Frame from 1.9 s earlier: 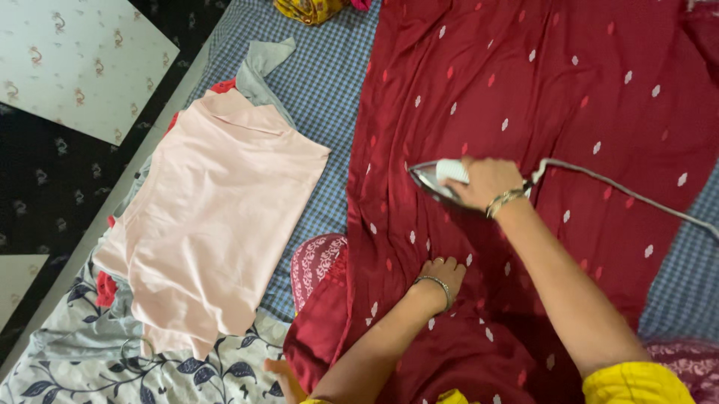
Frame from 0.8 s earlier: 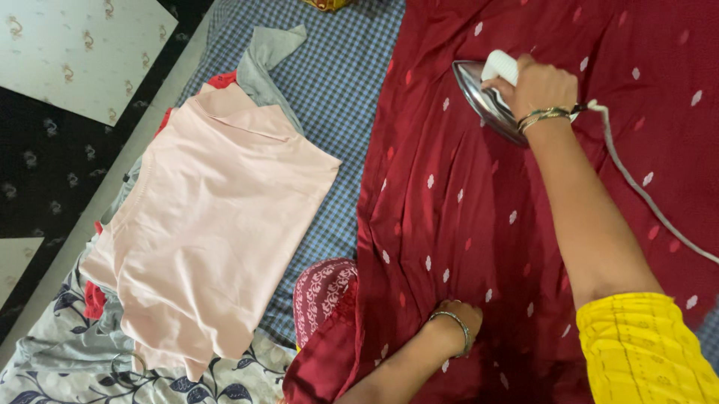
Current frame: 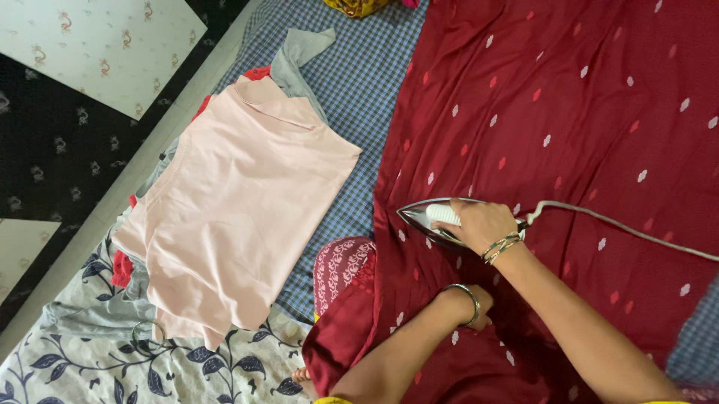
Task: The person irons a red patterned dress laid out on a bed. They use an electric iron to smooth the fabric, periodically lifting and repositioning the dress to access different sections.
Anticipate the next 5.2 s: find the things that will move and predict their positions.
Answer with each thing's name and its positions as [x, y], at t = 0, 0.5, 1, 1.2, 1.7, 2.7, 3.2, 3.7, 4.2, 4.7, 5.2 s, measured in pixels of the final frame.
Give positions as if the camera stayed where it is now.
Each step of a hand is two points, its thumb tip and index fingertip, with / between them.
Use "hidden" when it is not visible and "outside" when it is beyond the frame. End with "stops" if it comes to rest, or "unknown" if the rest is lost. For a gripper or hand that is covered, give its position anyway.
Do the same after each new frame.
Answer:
electric iron with white handle: [454, 222] [450, 139] [444, 93] [444, 121] [420, 195] [456, 73] [446, 146] [491, 195] [540, 118] [537, 170] [590, 235]
red patterned dress: [545, 180] [517, 173] [501, 168] [501, 168] [516, 164] [475, 175] [522, 182] [572, 207] stops
left hand: [486, 326]/[476, 315] [483, 324]/[478, 315] [485, 271]/[483, 258] [433, 231]/[408, 208] [416, 252]/[405, 250] [418, 246]/[402, 238] [421, 240]/[410, 238] [475, 252]/[441, 213] [505, 297]/[512, 253] [505, 303]/[513, 257] [534, 321]/[546, 281]
right hand: [434, 224]/[457, 205] [429, 130]/[460, 122] [420, 88]/[452, 78] [419, 120]/[448, 104] [398, 197]/[419, 174] [438, 66]/[469, 52] [423, 143]/[451, 129] [471, 188]/[502, 179] [521, 108]/[557, 99] [518, 163]/[551, 156] [569, 223]/[608, 222]

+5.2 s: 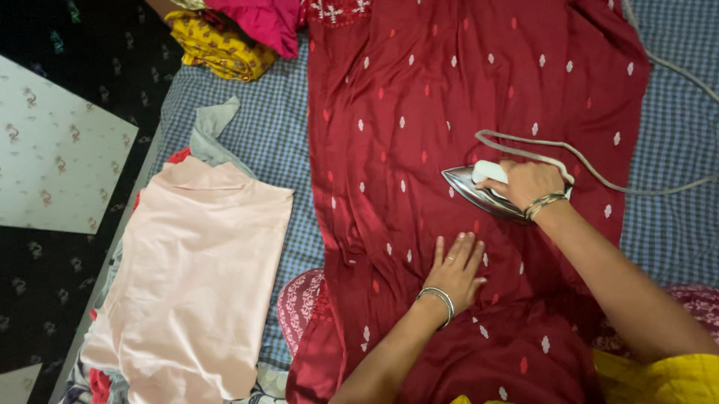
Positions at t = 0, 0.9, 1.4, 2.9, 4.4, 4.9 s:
electric iron with white handle: [499, 189] [520, 167] outside outside outside outside
red patterned dress: [466, 180] [466, 180] [466, 180] [466, 180] [466, 180] [465, 241]
left hand: [483, 281]/[478, 242] [486, 295]/[494, 259] [475, 298]/[481, 264] [469, 303]/[479, 272] [326, 312]/[301, 282] [339, 330]/[334, 325]
right hand: [477, 185]/[510, 173] [501, 167]/[526, 152] outside outside [665, 342]/[686, 337] [567, 345]/[564, 335]

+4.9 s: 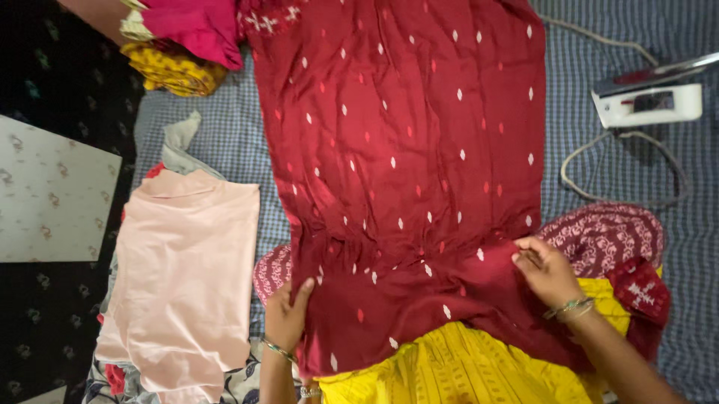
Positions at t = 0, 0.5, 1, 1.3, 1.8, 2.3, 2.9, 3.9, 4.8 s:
red patterned dress: [410, 185] [408, 154] [388, 150] [449, 221] [409, 282] [401, 98] [392, 106] [396, 101] [366, 55]
left hand: [309, 281]/[307, 280] [298, 242]/[318, 222] [257, 268]/[254, 257] [268, 255]/[271, 240] [215, 220]/[228, 190] [230, 46]/[231, 47] [301, 179]/[254, 205] [300, 234]/[299, 215] [173, 56]/[165, 44]
right hand: [513, 257]/[511, 251] [529, 230]/[508, 232] [627, 188]/[620, 183] [632, 228]/[615, 221] [554, 152]/[544, 167] outside [507, 146]/[542, 141] [454, 124]/[449, 121] outside

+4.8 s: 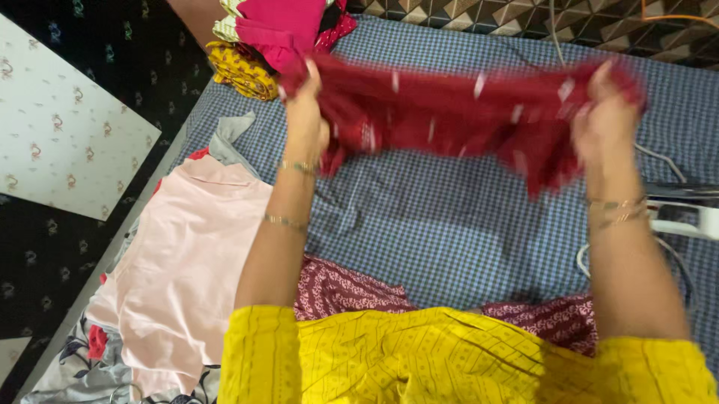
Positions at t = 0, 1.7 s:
red patterned dress: [461, 112] [459, 245]
left hand: [308, 63]/[303, 51] [341, 274]/[331, 233]
right hand: [612, 62]/[603, 66] [651, 289]/[659, 265]

